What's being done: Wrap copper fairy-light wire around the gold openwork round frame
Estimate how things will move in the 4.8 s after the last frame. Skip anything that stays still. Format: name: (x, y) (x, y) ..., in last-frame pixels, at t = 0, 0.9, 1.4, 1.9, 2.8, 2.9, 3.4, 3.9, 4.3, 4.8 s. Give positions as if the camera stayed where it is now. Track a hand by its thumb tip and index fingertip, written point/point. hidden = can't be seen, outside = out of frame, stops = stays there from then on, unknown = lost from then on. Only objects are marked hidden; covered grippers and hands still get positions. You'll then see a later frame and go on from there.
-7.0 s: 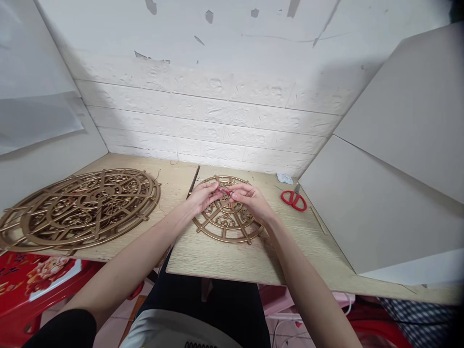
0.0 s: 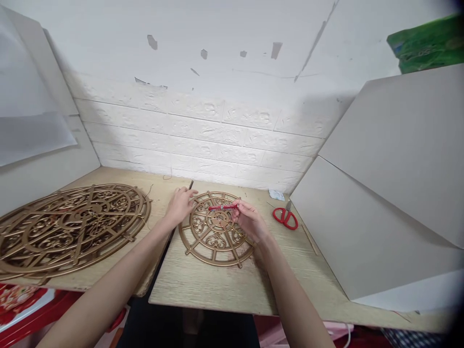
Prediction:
small red tassel-like piece with silver band: (223, 207) (224, 208) (221, 206) (222, 206) (222, 207) (222, 206) (232, 200) stops
right hand: (238, 206)/(232, 205) (239, 207)/(234, 205) (237, 208)/(233, 205) (238, 208)/(233, 206) (238, 207)/(233, 204) (238, 206)/(233, 203) (249, 201)/(248, 200) stops

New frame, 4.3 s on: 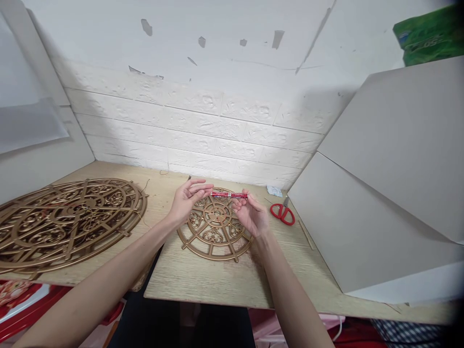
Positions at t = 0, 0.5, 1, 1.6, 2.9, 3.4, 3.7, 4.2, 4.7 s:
small red tassel-like piece with silver band: (229, 194) (227, 196) (229, 194) (226, 193) (225, 193) (224, 193) (223, 193) (219, 198) (218, 201)
left hand: (207, 190)/(204, 182) (203, 187)/(194, 181) (202, 184)/(202, 185) (212, 193)/(211, 190) (209, 192)/(210, 190) (209, 192)/(210, 190) (209, 192)/(209, 191) (210, 191)/(208, 195) (212, 194)/(207, 196)
right hand: (246, 194)/(245, 192) (244, 196)/(244, 193) (246, 196)/(246, 193) (243, 196)/(243, 193) (241, 197)/(240, 193) (241, 196)/(241, 193) (240, 196)/(238, 194) (229, 203)/(223, 198) (225, 208)/(220, 200)

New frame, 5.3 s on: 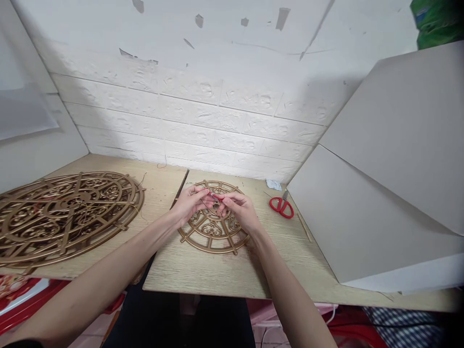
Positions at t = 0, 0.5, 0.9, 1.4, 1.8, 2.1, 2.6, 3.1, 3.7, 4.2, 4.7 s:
left hand: (210, 190)/(207, 193) (208, 187)/(202, 189) (202, 186)/(200, 186) (202, 186)/(201, 187) (205, 188)/(203, 189) (204, 187)/(203, 189) (203, 189)/(203, 188) (203, 189)/(200, 191) (204, 189)/(199, 191) (206, 187)/(201, 190) (208, 186)/(200, 185)
right hand: (223, 200)/(217, 197) (216, 207)/(211, 203) (233, 190)/(229, 203) (229, 198)/(230, 190) (229, 198)/(231, 193) (229, 195)/(229, 191) (220, 199)/(220, 200) (219, 199)/(221, 202) (219, 202)/(211, 197) (221, 201)/(213, 195) (221, 199)/(216, 193)

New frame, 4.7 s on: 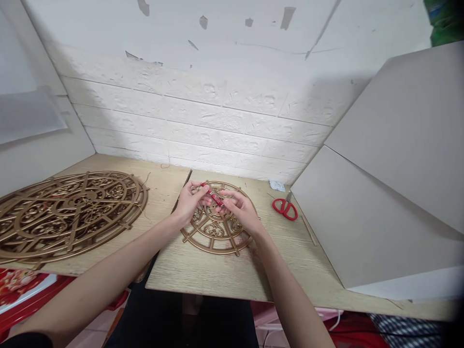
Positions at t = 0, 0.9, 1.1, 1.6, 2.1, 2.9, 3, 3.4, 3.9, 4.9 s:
small red tassel-like piece with silver band: (217, 199) (215, 194) (218, 194) (217, 193) (216, 193) (217, 192) (217, 192) (217, 194) (212, 200) (209, 189)
left hand: (211, 186)/(203, 185) (206, 184)/(207, 181) (208, 185)/(208, 181) (208, 186)/(210, 181) (207, 184)/(208, 180) (207, 184)/(208, 181) (207, 184)/(209, 181) (208, 188)/(209, 187) (211, 186)/(201, 187) (200, 183)/(196, 185)
right hand: (223, 199)/(218, 193) (221, 203)/(218, 200) (222, 202)/(219, 198) (222, 202)/(219, 198) (221, 201)/(218, 198) (222, 202)/(218, 196) (222, 202)/(218, 196) (222, 203)/(218, 198) (217, 204)/(212, 203) (238, 194)/(236, 192)

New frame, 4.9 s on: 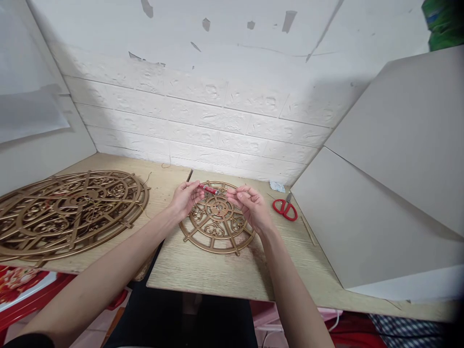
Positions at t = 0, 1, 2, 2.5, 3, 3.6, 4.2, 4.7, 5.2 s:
small red tassel-like piece with silver band: (210, 189) (205, 187) (205, 187) (208, 190) (211, 192) (213, 194) (215, 195) stops
left hand: (201, 183)/(197, 185) (199, 184)/(200, 184) (197, 184)/(199, 185) (200, 185)/(201, 186) (202, 186)/(203, 187) (204, 187)/(203, 188) (205, 186)/(201, 187) (207, 187)/(202, 189) (208, 188)/(205, 190)
right hand: (239, 194)/(237, 192) (252, 187)/(252, 186) (260, 185)/(261, 186) (236, 195)/(237, 195) (223, 201)/(222, 201) (224, 201)/(223, 201) (223, 201)/(224, 205) (223, 204)/(217, 194) (223, 206)/(216, 196)

